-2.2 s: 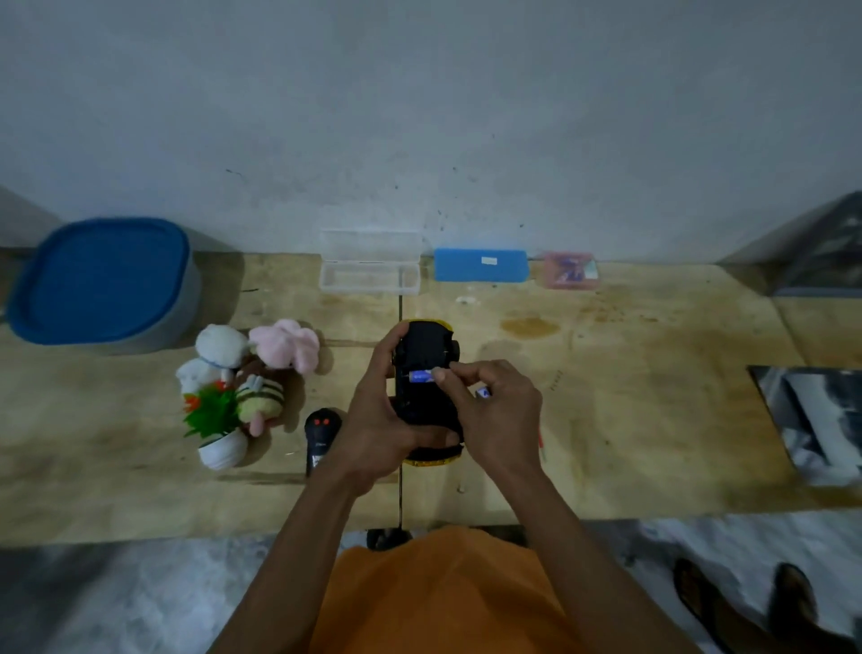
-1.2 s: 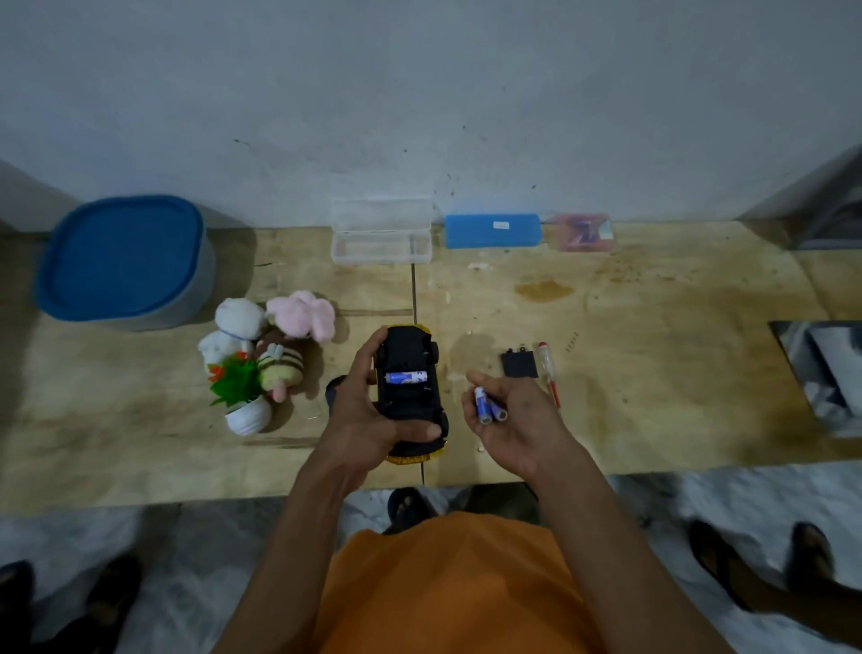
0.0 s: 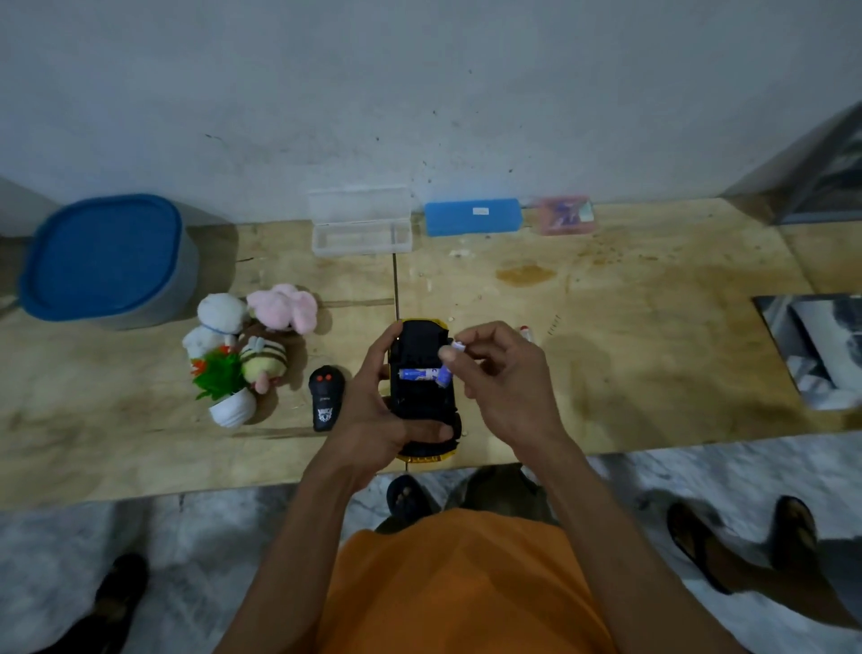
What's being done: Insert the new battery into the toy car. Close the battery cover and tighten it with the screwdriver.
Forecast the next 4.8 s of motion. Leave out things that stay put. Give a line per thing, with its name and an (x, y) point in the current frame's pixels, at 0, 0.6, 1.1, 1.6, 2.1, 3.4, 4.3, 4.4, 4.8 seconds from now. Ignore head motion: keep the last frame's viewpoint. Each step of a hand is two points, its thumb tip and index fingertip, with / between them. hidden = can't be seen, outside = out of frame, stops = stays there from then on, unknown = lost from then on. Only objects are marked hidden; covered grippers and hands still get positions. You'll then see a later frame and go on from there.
gold toy car with black underside: (423, 391) (437, 388) (419, 383) (402, 384) (406, 382) (404, 372) (429, 323) stops
blue AA battery: (419, 373) (421, 369) (418, 365) (399, 367) (403, 364) (400, 355) (425, 309) stops
blue AA battery: (450, 364) (424, 373) (404, 380) (401, 379) (404, 378) (395, 368) (427, 319) (430, 318) (434, 320)
blue AA battery: hidden hidden hidden (477, 370) (476, 365) (400, 381) (428, 329) (431, 327) (435, 330)
left hand: (442, 443)/(412, 329) (457, 443)/(431, 328) (441, 434)/(409, 323) (427, 430)/(389, 325) (431, 428)/(392, 322) (419, 422)/(390, 315) (449, 360)/(410, 283) (452, 356)/(413, 283) (455, 360)/(418, 284)
right hand: (447, 349)/(456, 346) (423, 383)/(417, 379) (402, 373)/(408, 373) (463, 356)/(462, 349) (477, 336)/(468, 351) (404, 368)/(416, 360) (501, 342)/(507, 324) (500, 346)/(506, 329) (494, 334)/(499, 331)

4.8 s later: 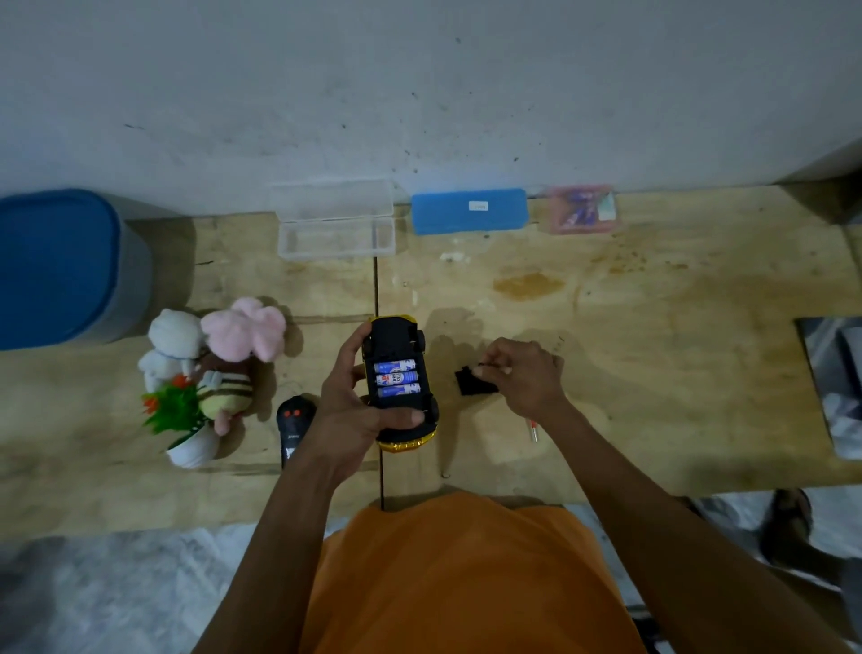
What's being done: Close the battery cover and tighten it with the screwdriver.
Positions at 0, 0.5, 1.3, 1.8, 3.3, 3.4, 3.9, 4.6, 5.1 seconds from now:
gold toy car with black underside: (399, 383) (362, 421) (348, 476) (352, 470) (440, 375) (445, 379) (418, 392) (347, 457) (336, 468)
blue AA battery: (395, 365) (337, 407) hidden hidden hidden hidden hidden hidden hidden
blue AA battery: (397, 378) (350, 422) hidden hidden hidden hidden hidden hidden hidden
blue AA battery: (399, 390) (361, 432) hidden hidden hidden hidden hidden hidden hidden
black battery cover: (475, 380) (361, 401) (345, 469) (351, 464) (442, 373) (447, 376) (419, 389) (344, 458) (332, 470)
red and clear screwdriver: (532, 427) hidden hidden hidden (519, 389) (517, 393) (503, 320) (413, 371) (394, 390)
left hand: (420, 430)/(380, 327) (385, 492)/(342, 356) (370, 547)/(333, 398) (373, 543)/(336, 394) (456, 402)/(422, 316) (460, 403)/(429, 318) (432, 417)/(400, 319) (365, 486)/(321, 376) (352, 496)/(306, 383)
right hand: (475, 369)/(481, 368) (379, 379)/(385, 367) (358, 441)/(365, 428) (359, 434)/(365, 422) (517, 353)/(527, 358) (517, 356)/(523, 366) (510, 305)/(521, 292) (390, 396)/(438, 328) (367, 416)/(406, 354)

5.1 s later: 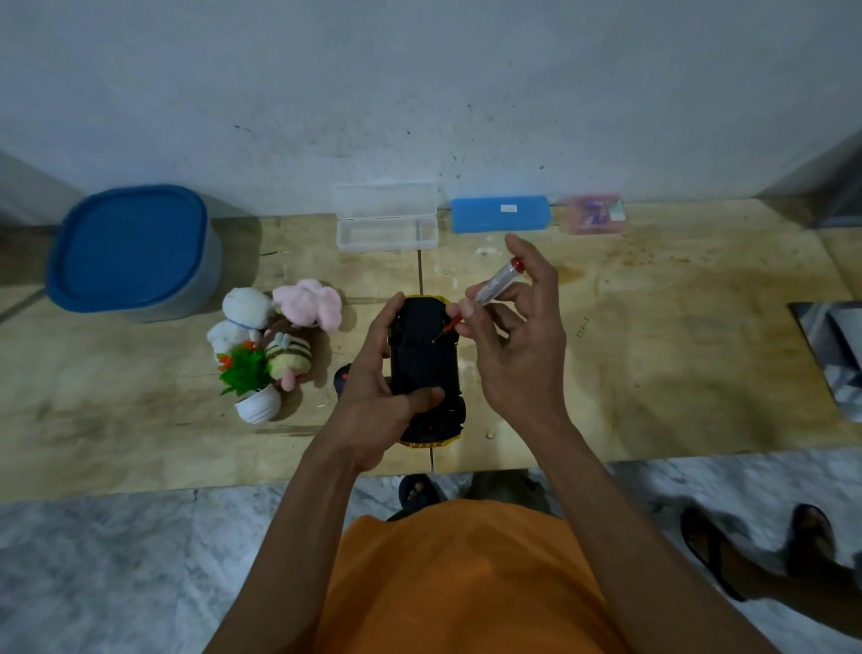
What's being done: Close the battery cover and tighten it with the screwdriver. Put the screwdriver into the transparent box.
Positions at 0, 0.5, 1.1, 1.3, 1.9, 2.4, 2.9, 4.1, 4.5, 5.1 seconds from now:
gold toy car with black underside: (427, 371) (428, 366) (426, 371) (430, 374) (440, 382) (440, 381) (436, 374) (455, 350) (478, 346) (486, 352)
black battery cover: (427, 367) (428, 360) (428, 366) (432, 368) (443, 378) (444, 376) (438, 369) hidden hidden hidden
red and clear screwdriver: (482, 297) (466, 290) (466, 299) (469, 301) (474, 307) (484, 309) (489, 300) (584, 303) (595, 305) (593, 326)
left hand: (440, 398)/(405, 297) (444, 392)/(408, 293) (445, 398)/(409, 300) (448, 401)/(414, 303) (456, 410)/(428, 311) (457, 409)/(427, 312) (453, 400)/(421, 307) (468, 320)/(444, 299) (494, 316)/(471, 303) (517, 323)/(482, 310)
right hand: (472, 298)/(509, 241) (469, 286)/(497, 224) (476, 288)/(493, 247) (477, 284)/(496, 251) (482, 291)/(494, 257) (486, 300)/(502, 267) (499, 287)/(521, 255) (594, 282)/(602, 264) (604, 281)/(608, 267) (585, 286)/(580, 283)

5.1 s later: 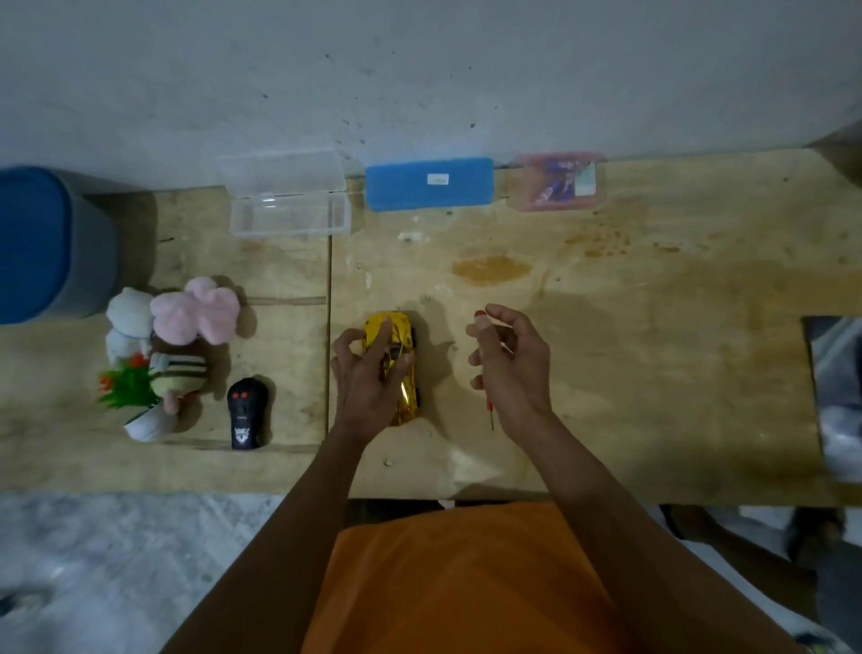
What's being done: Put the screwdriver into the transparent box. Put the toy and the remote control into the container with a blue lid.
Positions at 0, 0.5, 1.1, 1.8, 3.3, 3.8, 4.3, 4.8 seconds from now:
red and clear screwdriver: (486, 371) (387, 280) (257, 209) (274, 213) hidden hidden hidden hidden
left hand: (406, 355)/(384, 325) (368, 346)/(357, 311) (249, 228)/(220, 203) (251, 227)/(220, 198) (261, 206)/(253, 190) (249, 215)/(240, 181) (175, 333)/(181, 306) (29, 376)/(9, 354)
right hand: (483, 319)/(484, 311) (379, 283)/(387, 276) (264, 207)/(272, 204) (283, 187)/(283, 152) (302, 205)/(315, 189) (297, 219)/(299, 183) (243, 336)/(241, 308) (93, 354)/(89, 331)

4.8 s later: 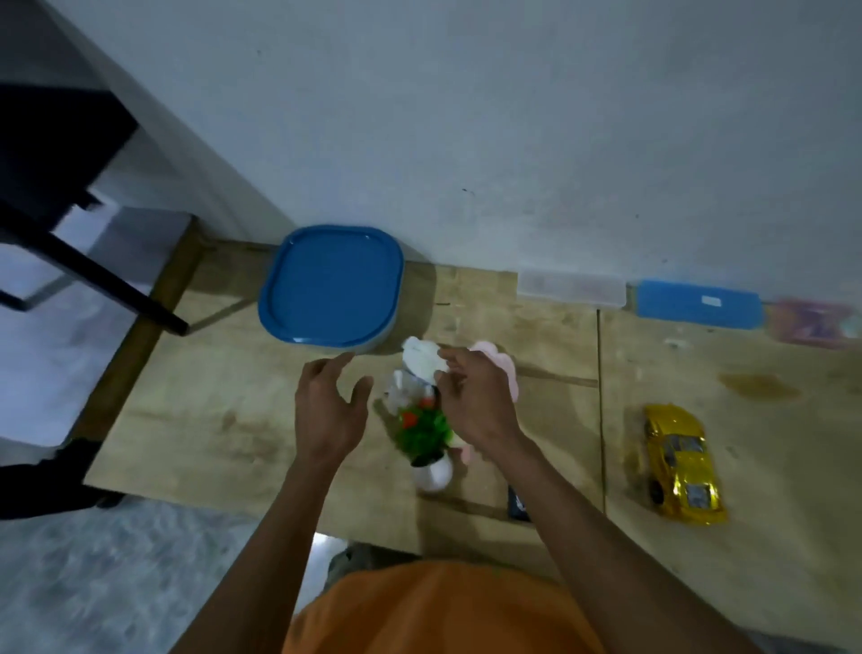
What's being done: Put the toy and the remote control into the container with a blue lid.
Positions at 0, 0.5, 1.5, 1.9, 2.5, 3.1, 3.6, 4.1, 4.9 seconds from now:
blue container lid: (331, 285) (324, 274) (328, 279) (329, 277) (298, 277) (279, 433) (284, 423) stops
white plush toy: (416, 371) (416, 371) (416, 371) (416, 371) (416, 371) (416, 371) (416, 371) (416, 371) (410, 347)
pink flower plush: (494, 367) (494, 367) (494, 367) (494, 367) (494, 367) (494, 367) (494, 367) (494, 367) (472, 351)
left hand: (368, 382)/(348, 358) (291, 284)/(254, 266) (289, 296)/(263, 268) (290, 294)/(270, 275) (266, 291)/(220, 258) (260, 460)/(204, 417) (261, 450)/(213, 405) (316, 393)/(288, 360) (428, 340)/(417, 329)
right hand: (443, 374)/(438, 353) (357, 286)/(383, 261) (357, 289)/(384, 286) (353, 286)/(383, 283) (323, 292)/(372, 268) (304, 452)/(350, 421) (311, 447)/(354, 418) (419, 385)/(448, 376) (456, 348)/(474, 332)

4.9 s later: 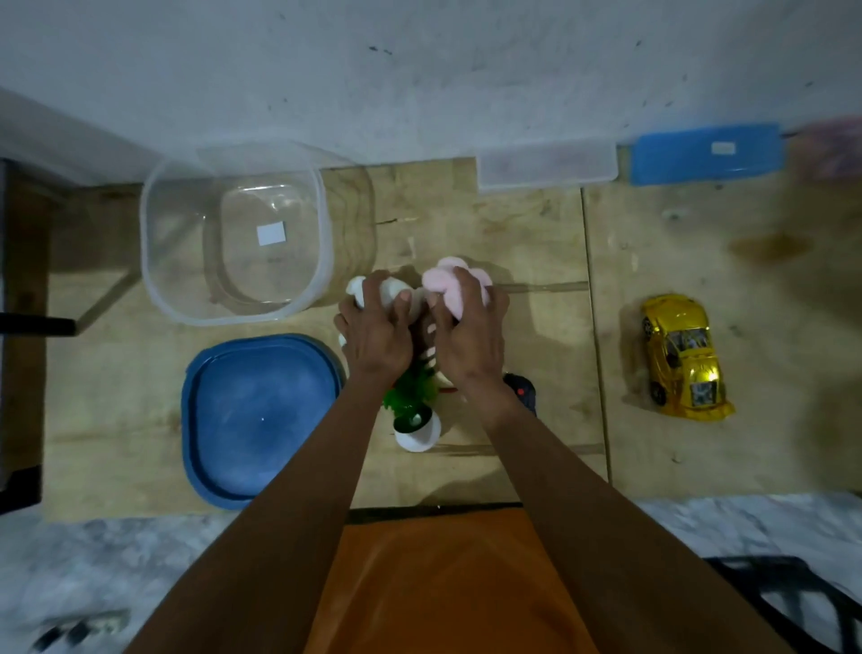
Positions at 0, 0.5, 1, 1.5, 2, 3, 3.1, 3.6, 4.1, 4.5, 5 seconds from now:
white plush toy: (381, 299) (351, 220) (177, 206) (212, 209) (226, 219) stops
pink flower plush: (457, 286) (476, 190) (254, 171) (265, 186) (282, 190) stops
striped bee plush: (434, 344) (446, 269) (269, 251) (262, 255) (289, 259) (289, 259) (289, 259) (289, 259) hidden hidden hidden
small artificial plant in white pot: (414, 409) (414, 409) (414, 409) (414, 409) (420, 398) (432, 378) (434, 379) (398, 368) (168, 243) (203, 243) (197, 248)
black remote control: (521, 394) (521, 394) (521, 394) (521, 394) (521, 394) (512, 394) (519, 392) (519, 340) (260, 222) (255, 239) (258, 282)
left hand: (401, 291)/(384, 276) (348, 210)/(328, 188) (183, 182)/(176, 181) (221, 227)/(203, 190) (209, 214)/(182, 176) (459, 384)/(421, 343) (456, 381)/(422, 340) (399, 364)/(353, 325) (144, 233)/(121, 215) (164, 231)/(156, 204) (142, 225)/(146, 195)
right hand: (439, 296)/(456, 266) (466, 186)/(483, 169) (228, 195)/(244, 153) (229, 212)/(244, 166) (239, 208)/(252, 163) (496, 403)/(527, 364) (501, 400)/(528, 364) (502, 340)/(540, 303) (222, 223)/(247, 174) (223, 216)/(245, 207) (212, 222)/(228, 198)

